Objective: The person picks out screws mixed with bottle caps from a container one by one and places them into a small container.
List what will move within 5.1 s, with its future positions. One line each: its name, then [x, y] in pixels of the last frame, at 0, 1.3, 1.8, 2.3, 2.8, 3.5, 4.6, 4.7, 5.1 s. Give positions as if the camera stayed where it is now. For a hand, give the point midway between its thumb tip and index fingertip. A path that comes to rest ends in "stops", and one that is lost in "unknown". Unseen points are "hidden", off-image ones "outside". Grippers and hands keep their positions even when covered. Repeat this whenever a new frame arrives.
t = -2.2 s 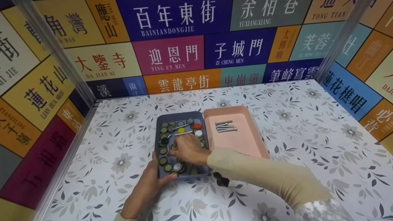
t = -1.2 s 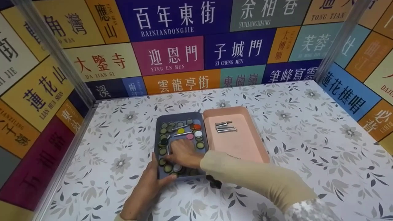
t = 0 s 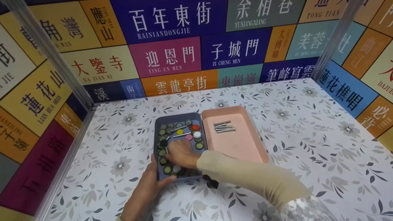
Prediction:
silver screw: [168, 150] [175, 149] [179, 146] [187, 139] [198, 133] [207, 133] [222, 134] stops
right hand: [174, 152] [183, 146] [187, 142] [194, 134] [205, 128] [215, 129] [231, 129] stops

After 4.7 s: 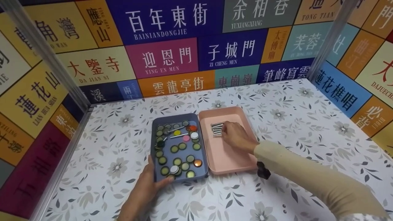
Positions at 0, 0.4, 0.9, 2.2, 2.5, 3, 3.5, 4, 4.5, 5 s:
right hand: [228, 130] [228, 129] [230, 130] [210, 126] [203, 128] [195, 131] [193, 131] [191, 130] [188, 131] [186, 132]

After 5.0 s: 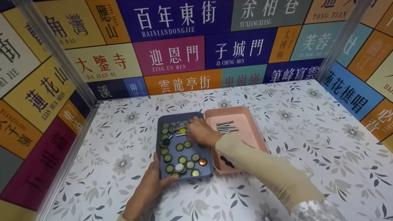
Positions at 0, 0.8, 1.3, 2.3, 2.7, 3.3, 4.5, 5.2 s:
long silver screw: [184, 134] [184, 134] [185, 135] [188, 129] [191, 127] [199, 124] [216, 124] [226, 126]
right hand: [192, 130] [195, 134] [199, 135] [198, 123] [204, 124] [212, 120] [229, 122] [237, 126]

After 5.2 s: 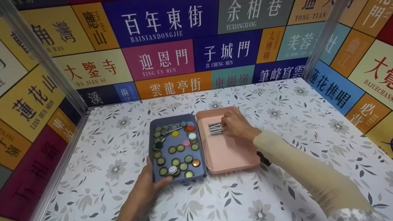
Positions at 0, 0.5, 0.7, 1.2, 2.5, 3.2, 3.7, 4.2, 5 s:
right hand: [228, 126] [230, 129] [231, 130] [230, 131] [224, 127] [210, 126] [200, 126] [192, 129] [183, 131]

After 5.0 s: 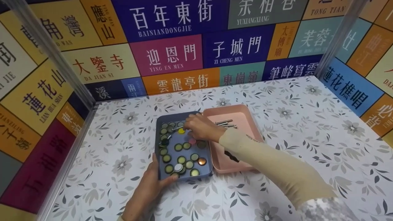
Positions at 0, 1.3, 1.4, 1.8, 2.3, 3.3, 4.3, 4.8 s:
right hand: [189, 129] [176, 131] [175, 132] [173, 132] [173, 132] [173, 134] [174, 127] [181, 126]

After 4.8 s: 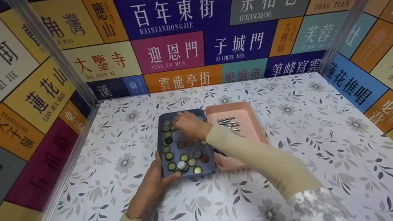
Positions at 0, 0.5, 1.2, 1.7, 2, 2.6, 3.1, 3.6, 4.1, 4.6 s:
silver screw: [176, 133] [194, 133] [213, 125] [224, 130] [226, 134] [227, 135] [227, 134] [227, 134] hidden hidden
right hand: [183, 124] [200, 127] [221, 122] [232, 125] [234, 129] [236, 130] [237, 130] [233, 128] [222, 124] [215, 124]

